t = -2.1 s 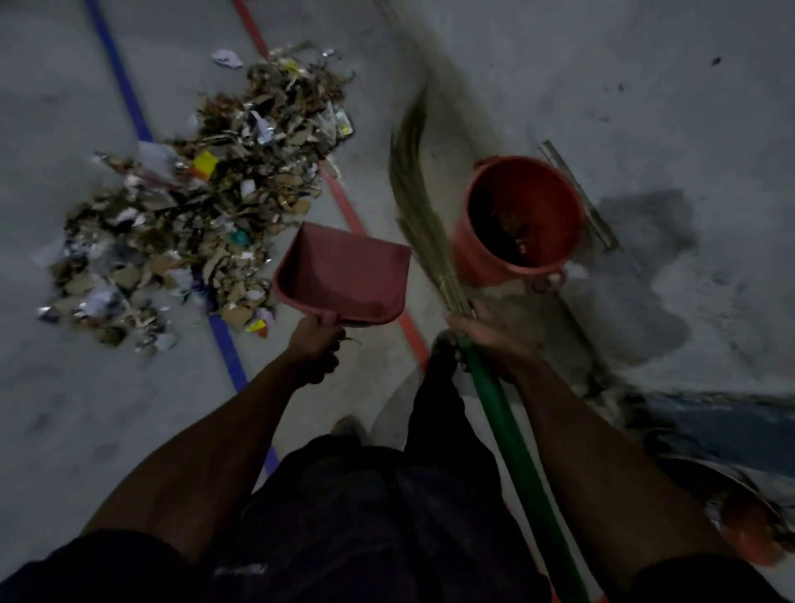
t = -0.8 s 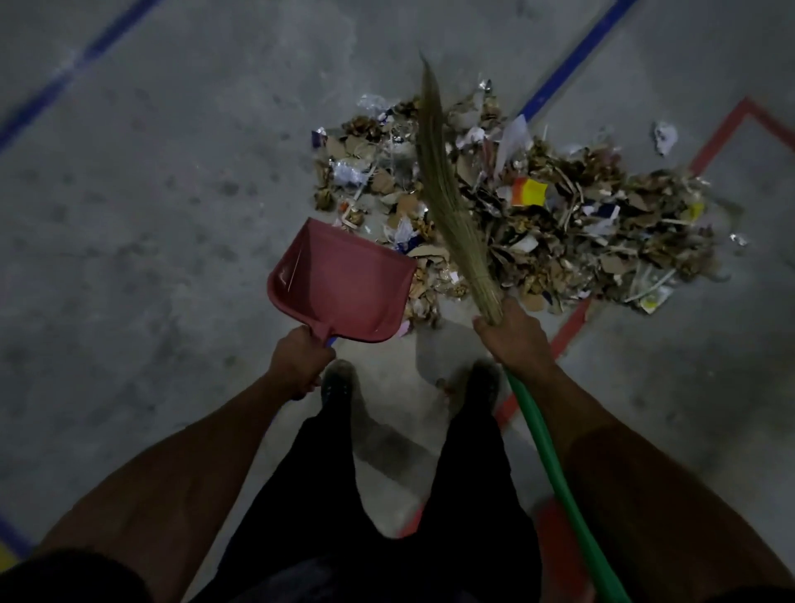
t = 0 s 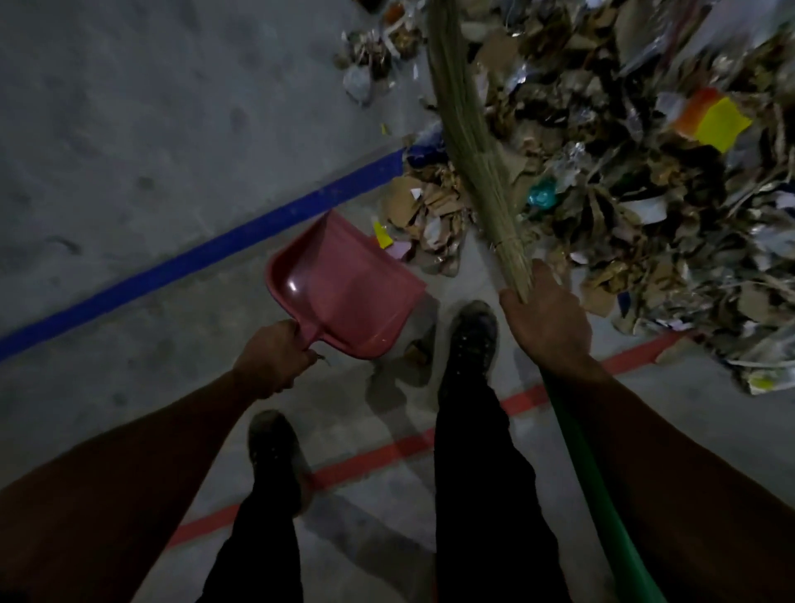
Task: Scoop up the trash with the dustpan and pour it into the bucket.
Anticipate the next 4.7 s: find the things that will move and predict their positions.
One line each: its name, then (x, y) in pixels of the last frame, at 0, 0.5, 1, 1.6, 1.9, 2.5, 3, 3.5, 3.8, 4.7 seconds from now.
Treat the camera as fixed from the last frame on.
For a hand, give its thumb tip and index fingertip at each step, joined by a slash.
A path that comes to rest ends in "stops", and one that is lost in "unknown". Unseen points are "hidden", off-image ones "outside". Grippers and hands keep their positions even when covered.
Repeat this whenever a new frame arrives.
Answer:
red plastic dustpan: (344, 286) (331, 293) (373, 253) (380, 244) (382, 233) (409, 203) (408, 200) (407, 201) (410, 203) (420, 200)
straw broom with green handle: (524, 288) (492, 290) (541, 237) (549, 189) (510, 251) (639, 153) (665, 146) (615, 198) (575, 175) (563, 277)
pile of cardboard and plastic scraps: (609, 162) (609, 162) (613, 141) (610, 114) (620, 135) (610, 133) (605, 132) (613, 137) (612, 131) (650, 123)
left hand: (309, 352)/(300, 350) (299, 346)/(290, 348) (341, 305)/(335, 305) (363, 295)/(354, 290) (375, 286)/(363, 288) (396, 252)/(387, 248) (396, 250)/(383, 246) (396, 249)/(382, 242) (394, 253)/(385, 243) (390, 275)/(380, 271)
right hand: (504, 287)/(528, 269) (473, 291)/(495, 279) (516, 235)/(542, 226) (527, 193)/(552, 180) (500, 262)/(512, 234) (614, 154)/(636, 155) (631, 160)/(658, 150) (594, 206)/(616, 187) (560, 182)/(579, 175) (560, 293)/(581, 254)

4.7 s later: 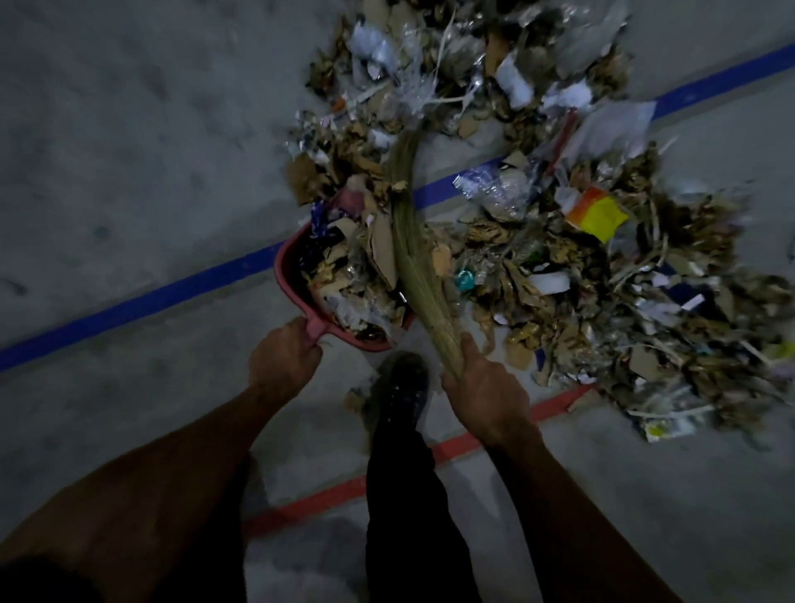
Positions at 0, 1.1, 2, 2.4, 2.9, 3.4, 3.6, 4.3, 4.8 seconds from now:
red plastic dustpan: (342, 280) outside outside outside outside outside outside outside outside
straw broom with green handle: (448, 351) outside outside outside outside outside outside outside outside
left hand: (313, 343)/(305, 338) outside outside unknown
right hand: (443, 365)/(465, 332) outside outside outside outside outside outside outside outside

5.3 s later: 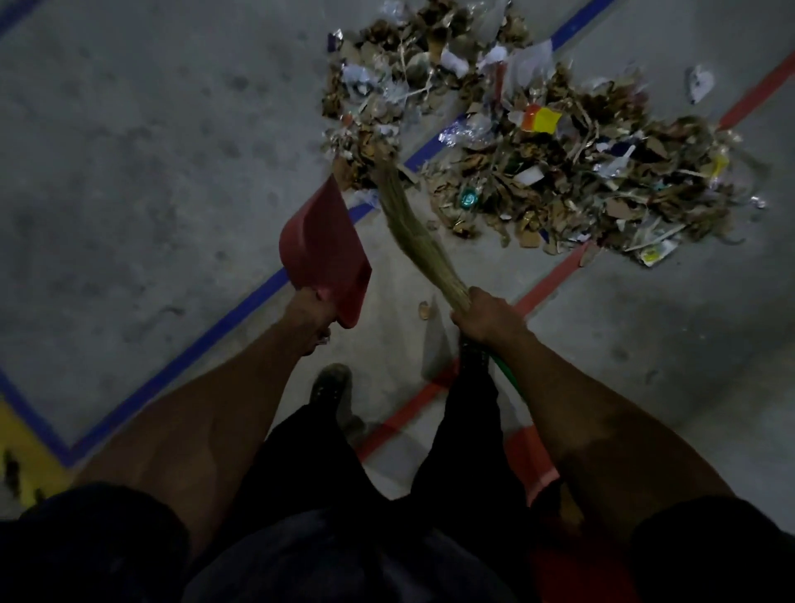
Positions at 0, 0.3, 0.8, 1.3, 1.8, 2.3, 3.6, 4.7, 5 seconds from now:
red plastic dustpan: (325, 252) (357, 280) (372, 312) (352, 305) (340, 301) (343, 291) (326, 200) (334, 205) (334, 208)
straw broom with green handle: (462, 305) (488, 310) (503, 281) (442, 301) (474, 318) (488, 275) (395, 137) (412, 110) (416, 103)
pile of cardboard and plastic scraps: (534, 143) (534, 143) (534, 143) (534, 143) (534, 143) (534, 143) (534, 143) (482, 125) (468, 120)
left hand: (339, 315)/(329, 312) (388, 326)/(367, 325) (395, 343)/(387, 346) (381, 328)/(378, 333) (374, 324)/(365, 330) (373, 315)/(370, 322) (332, 223)/(331, 221) (327, 232)/(325, 235) (325, 235)/(325, 239)
right hand: (450, 311)/(468, 303) (490, 316)/(494, 305) (502, 291)/(507, 284) (434, 307)/(434, 296) (472, 325)/(469, 313) (479, 281)/(478, 276) (380, 132)/(392, 120) unknown

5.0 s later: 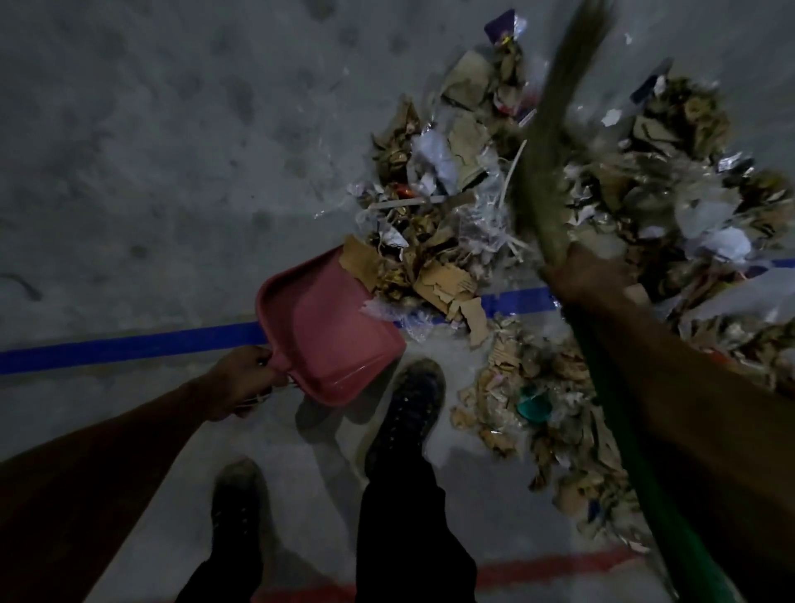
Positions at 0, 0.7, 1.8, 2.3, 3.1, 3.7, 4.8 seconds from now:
red plastic dustpan: (328, 327) (300, 299) (303, 297) (328, 290) (333, 292) (313, 330) hidden
straw broom with green handle: (560, 267) (442, 346) (512, 382) (432, 410) (403, 378) (351, 452) hidden
pile of cardboard and plastic scraps: (596, 261) (591, 280) (585, 303) (605, 328) (608, 344) (681, 403) (681, 403)
left hand: (284, 375)/(280, 377) (281, 336)/(268, 357) (265, 322)/(251, 323) (292, 318)/(280, 322) (294, 325)/(282, 321) (263, 365)/(243, 361) unknown
right hand: (544, 263)/(565, 262) (424, 346)/(451, 339) (492, 378)/(521, 379) (415, 401)/(451, 392) (390, 385)/(417, 377) (331, 453)/(376, 434) unknown

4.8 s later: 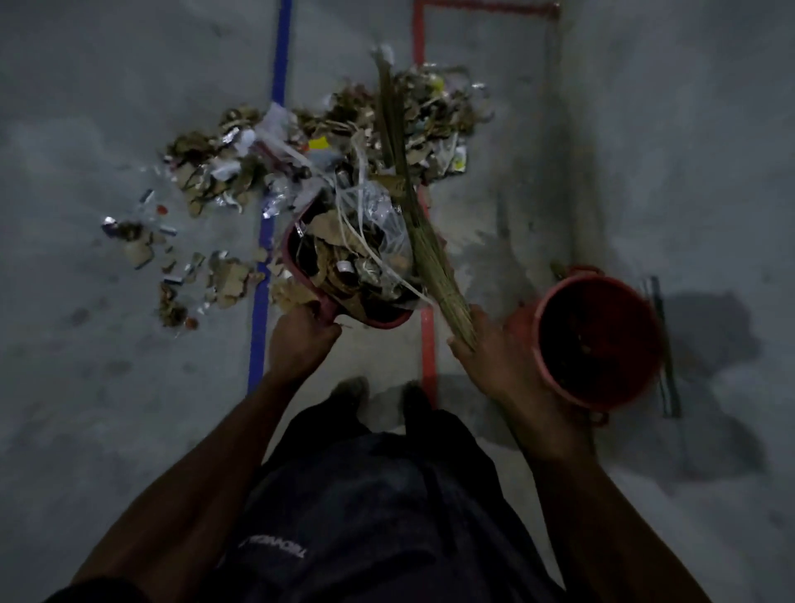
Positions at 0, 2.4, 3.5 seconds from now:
red plastic dustpan: (350, 261) (633, 336) (358, 323)
straw broom with green handle: (466, 333) (676, 425) (490, 333)
left hand: (336, 328)/(326, 330) (633, 373)/(635, 377) (370, 357)/(371, 372)
right hand: (450, 336)/(465, 307) (670, 418)/(667, 411) (477, 325)/(480, 334)

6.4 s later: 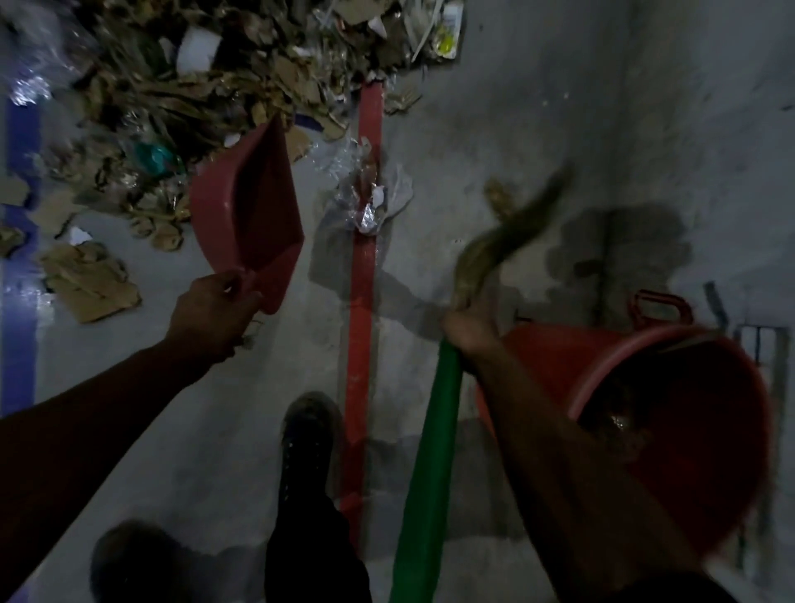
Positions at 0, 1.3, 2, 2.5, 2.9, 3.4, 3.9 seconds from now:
red plastic dustpan: (247, 214) outside outside outside outside outside outside
straw broom with green handle: (458, 326) (111, 439) outside outside outside outside outside
pile of cardboard and plastic scraps: (211, 87) outside (186, 46) stops
left hand: (257, 287)/(251, 275) outside outside outside outside outside outside
right hand: (440, 309)/(449, 302) (82, 447)/(83, 438) outside outside outside outside outside

